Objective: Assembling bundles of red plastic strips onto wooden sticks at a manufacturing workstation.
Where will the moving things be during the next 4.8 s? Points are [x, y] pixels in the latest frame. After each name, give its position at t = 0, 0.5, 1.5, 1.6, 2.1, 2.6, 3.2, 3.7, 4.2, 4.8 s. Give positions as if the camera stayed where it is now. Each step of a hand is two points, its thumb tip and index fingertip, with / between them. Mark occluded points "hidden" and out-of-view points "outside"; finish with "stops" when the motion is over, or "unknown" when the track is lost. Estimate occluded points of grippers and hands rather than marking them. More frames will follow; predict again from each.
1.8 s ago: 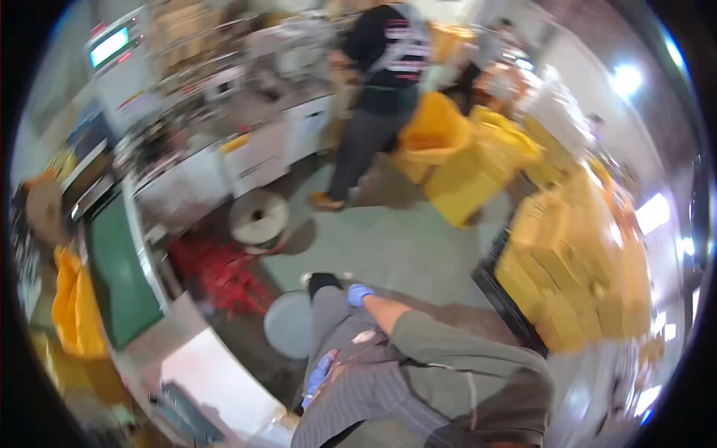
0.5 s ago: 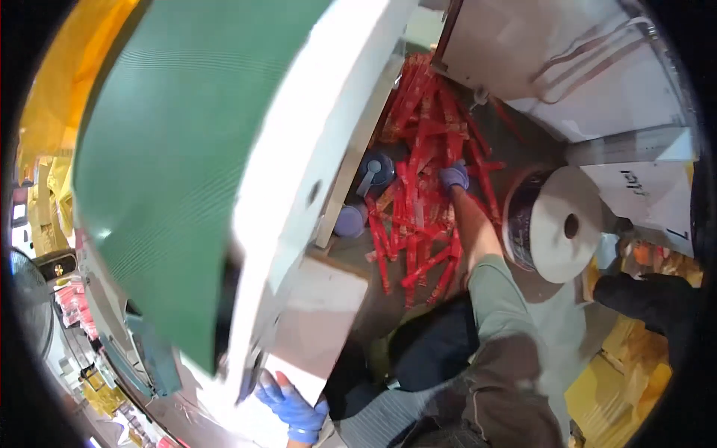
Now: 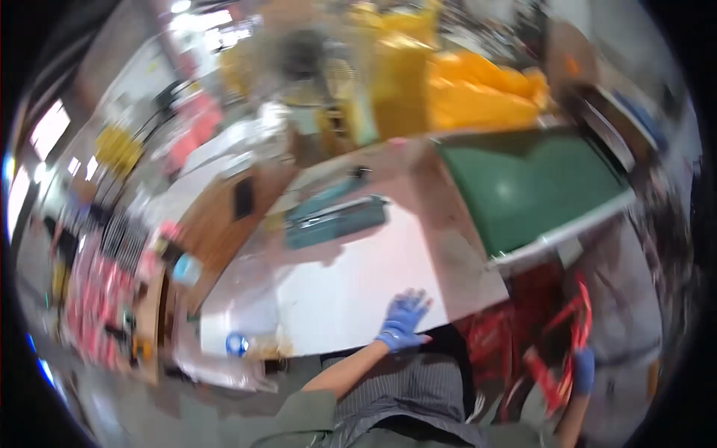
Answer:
bunch of red plastic wrapper strips: [569, 349] [350, 305] [324, 354] [328, 347] [331, 350] [316, 342] [330, 327] [318, 326] [318, 333] [315, 322]
long red plastic wrapper strip: hidden hidden hidden [328, 320] [356, 331] [373, 390] stops
left hand: [426, 337]/[427, 300] [384, 315]/[398, 291] [322, 319]/[335, 311] [327, 325]/[337, 314] [328, 337]/[328, 325] [314, 337]/[314, 327] [345, 335]/[349, 327] [331, 329]/[335, 328] [323, 334]/[326, 327] [324, 332]/[331, 333]
right hand: [573, 343]/[570, 346] [417, 378]/[416, 353] [324, 278]/[322, 278] [333, 266]/[330, 266] [372, 253]/[375, 252] [320, 283]/[313, 264] [289, 259]/[287, 249] [290, 250]/[295, 251] [306, 273]/[307, 265] [296, 256]/[299, 259]

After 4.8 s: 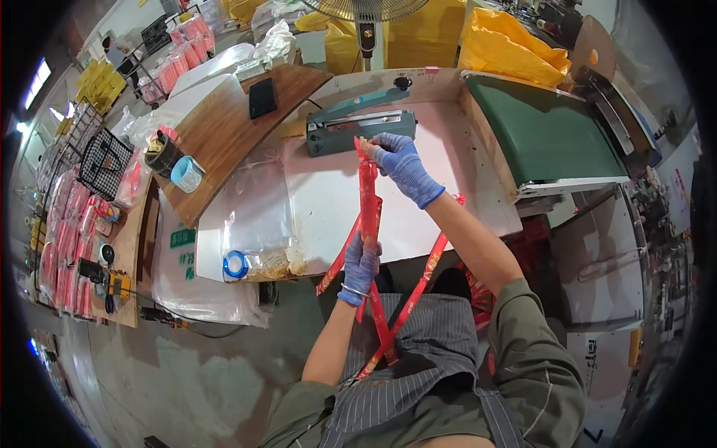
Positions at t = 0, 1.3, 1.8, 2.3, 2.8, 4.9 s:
bunch of red plastic wrapper strips: [369, 224] [368, 212] [340, 185] [373, 211] [366, 227] [348, 265]
left hand: [373, 238]/[377, 242] [358, 184]/[357, 182] [347, 183]/[341, 181] [378, 220]/[370, 201] [374, 237]/[374, 233] [355, 274]/[358, 277]
right hand: [367, 146]/[368, 151] [387, 277]/[383, 280] [388, 230]/[386, 238] [388, 175]/[381, 170] [385, 146]/[376, 140] [470, 236]/[477, 239]

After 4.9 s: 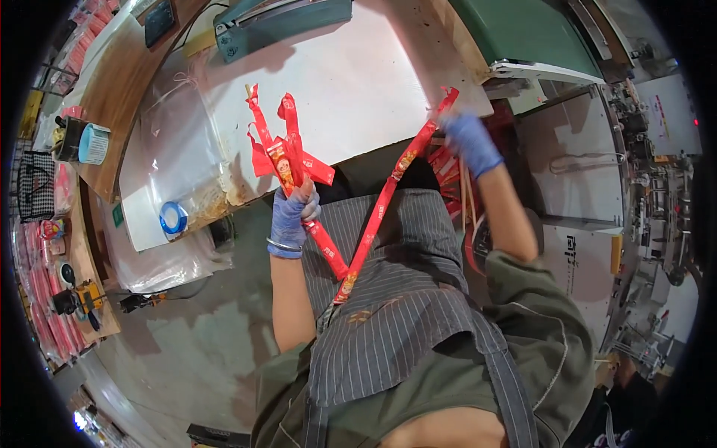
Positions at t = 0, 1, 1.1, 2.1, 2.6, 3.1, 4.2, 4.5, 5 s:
bunch of red plastic wrapper strips: [294, 174] [351, 170] [350, 168] [329, 188] [327, 176] [319, 169] [286, 195] [284, 168] [247, 161]
long red plastic wrapper strip: [388, 193] [387, 125] [386, 122] [350, 167] hidden hidden hidden hidden hidden
bunch of wooden sticks: hidden [400, 158] [400, 154] [398, 166] [410, 215] [383, 195] [389, 109] [416, 203] [413, 216]
left hand: [303, 183]/[309, 186] [368, 186]/[373, 191] [365, 183]/[368, 188] [347, 204]/[349, 187] [337, 193]/[345, 183] [333, 180]/[335, 171] [289, 200]/[304, 183] [285, 174]/[296, 145] [231, 144]/[237, 126]
right hand: [435, 116]/[443, 119] [416, 71]/[414, 86] [418, 70]/[415, 86] [363, 112]/[364, 125] [363, 170]/[373, 178] [337, 195]/[339, 186] [442, 26]/[437, 34] [354, 157]/[353, 158] [399, 232]/[397, 226]

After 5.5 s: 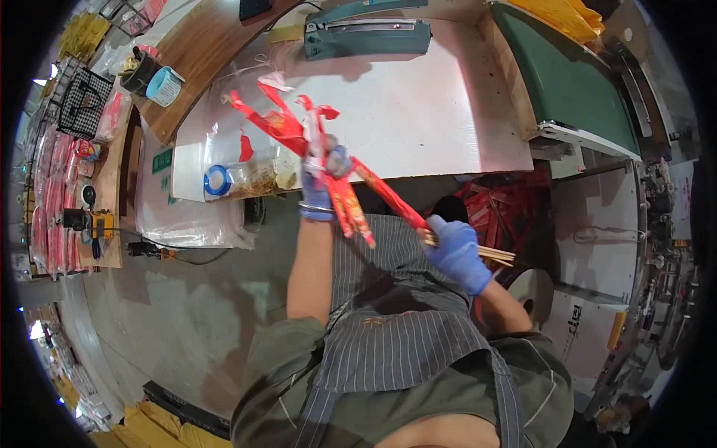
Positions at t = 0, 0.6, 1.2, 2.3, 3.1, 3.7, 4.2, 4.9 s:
bunch of red plastic wrapper strips: [314, 151] [348, 173] [348, 195] [370, 202] [359, 174] [338, 199] [391, 165] [382, 166]
bunch of wooden sticks: [476, 251] [393, 215] [425, 182] [435, 186] [418, 226] [479, 179] [480, 269] [481, 269]
left hand: [314, 144]/[330, 145] [367, 194]/[365, 180] [370, 216]/[367, 190] [364, 199]/[385, 225] [371, 186]/[373, 180] [338, 212]/[346, 192] [394, 170]/[403, 176] [388, 173]/[384, 186]
right hand: [426, 230]/[433, 228] [379, 216]/[378, 213] [402, 145]/[400, 150] [409, 155]/[402, 155] [379, 248]/[374, 236] [548, 142]/[538, 149] [504, 232]/[504, 231] [483, 236]/[483, 239]

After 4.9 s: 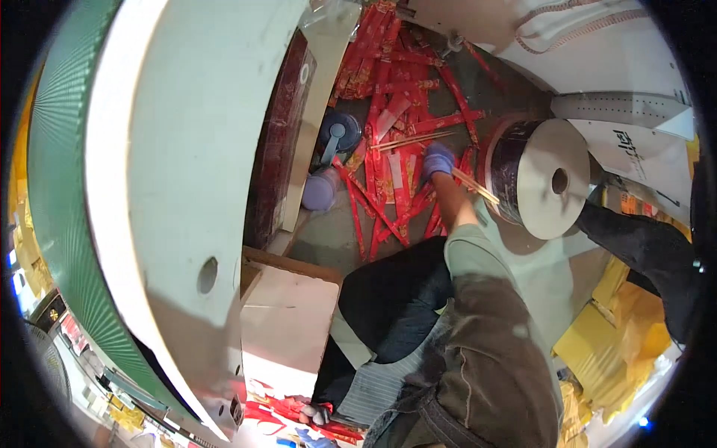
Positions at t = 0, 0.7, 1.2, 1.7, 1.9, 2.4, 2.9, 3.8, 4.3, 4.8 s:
bunch of red plastic wrapper strips: [294, 414] [296, 414] [307, 411] [324, 417] [314, 407] [287, 383] [253, 405] [299, 406] [293, 417] [297, 441]
bunch of wooden sticks: [470, 183] hidden hidden hidden hidden [569, 280] [343, 402] [323, 367] [319, 408] [316, 444]
loose handful of red wrapper strips: hidden [418, 175] [437, 183] [445, 176] [441, 155] [517, 245] [286, 406] [282, 386] [255, 359] [256, 435]
left hand: [300, 409]/[312, 406] [297, 431]/[305, 432] [301, 415]/[293, 417] [329, 416]/[316, 410] [323, 404]/[315, 397] [302, 384]/[314, 385] [281, 403]/[271, 397] [310, 406]/[300, 396] [315, 419]/[307, 409] [332, 446]/[316, 434]
right hand: [431, 152]/[435, 150] [396, 159]/[429, 160] [412, 158]/[422, 157] [419, 154]/[429, 155] [440, 137]/[446, 134] [519, 253]/[515, 237] [264, 402]/[266, 395] [276, 384]/[275, 370] [273, 352]/[270, 338] [273, 444]/[280, 442]

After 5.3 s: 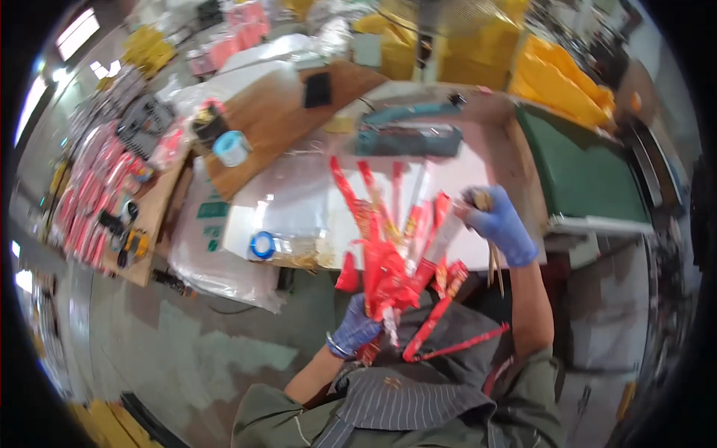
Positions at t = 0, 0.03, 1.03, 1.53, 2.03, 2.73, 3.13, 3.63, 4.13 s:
bunch of red plastic wrapper strips: [384, 280] [384, 281] [387, 296] [343, 284] [399, 278] [420, 276] [426, 271] [435, 266] [444, 259]
bunch of wooden sticks: [492, 249] [495, 246] [490, 257] [524, 340] [522, 346] [491, 357] [482, 373] [532, 340] [554, 315]
left hand: [394, 314]/[394, 303] [392, 315]/[392, 304] [388, 322]/[387, 309] [362, 311]/[367, 301] [416, 311]/[419, 316] [488, 318]/[486, 325] [510, 327]/[506, 334] [532, 329]/[528, 337] [502, 313]/[497, 322]
right hand: [458, 207]/[463, 213] [457, 209]/[463, 213] [506, 208]/[501, 210] [468, 345]/[469, 341] [451, 351]/[457, 347] [439, 343]/[445, 342] [441, 352]/[448, 352] [537, 302]/[537, 306] [529, 294]/[536, 293]

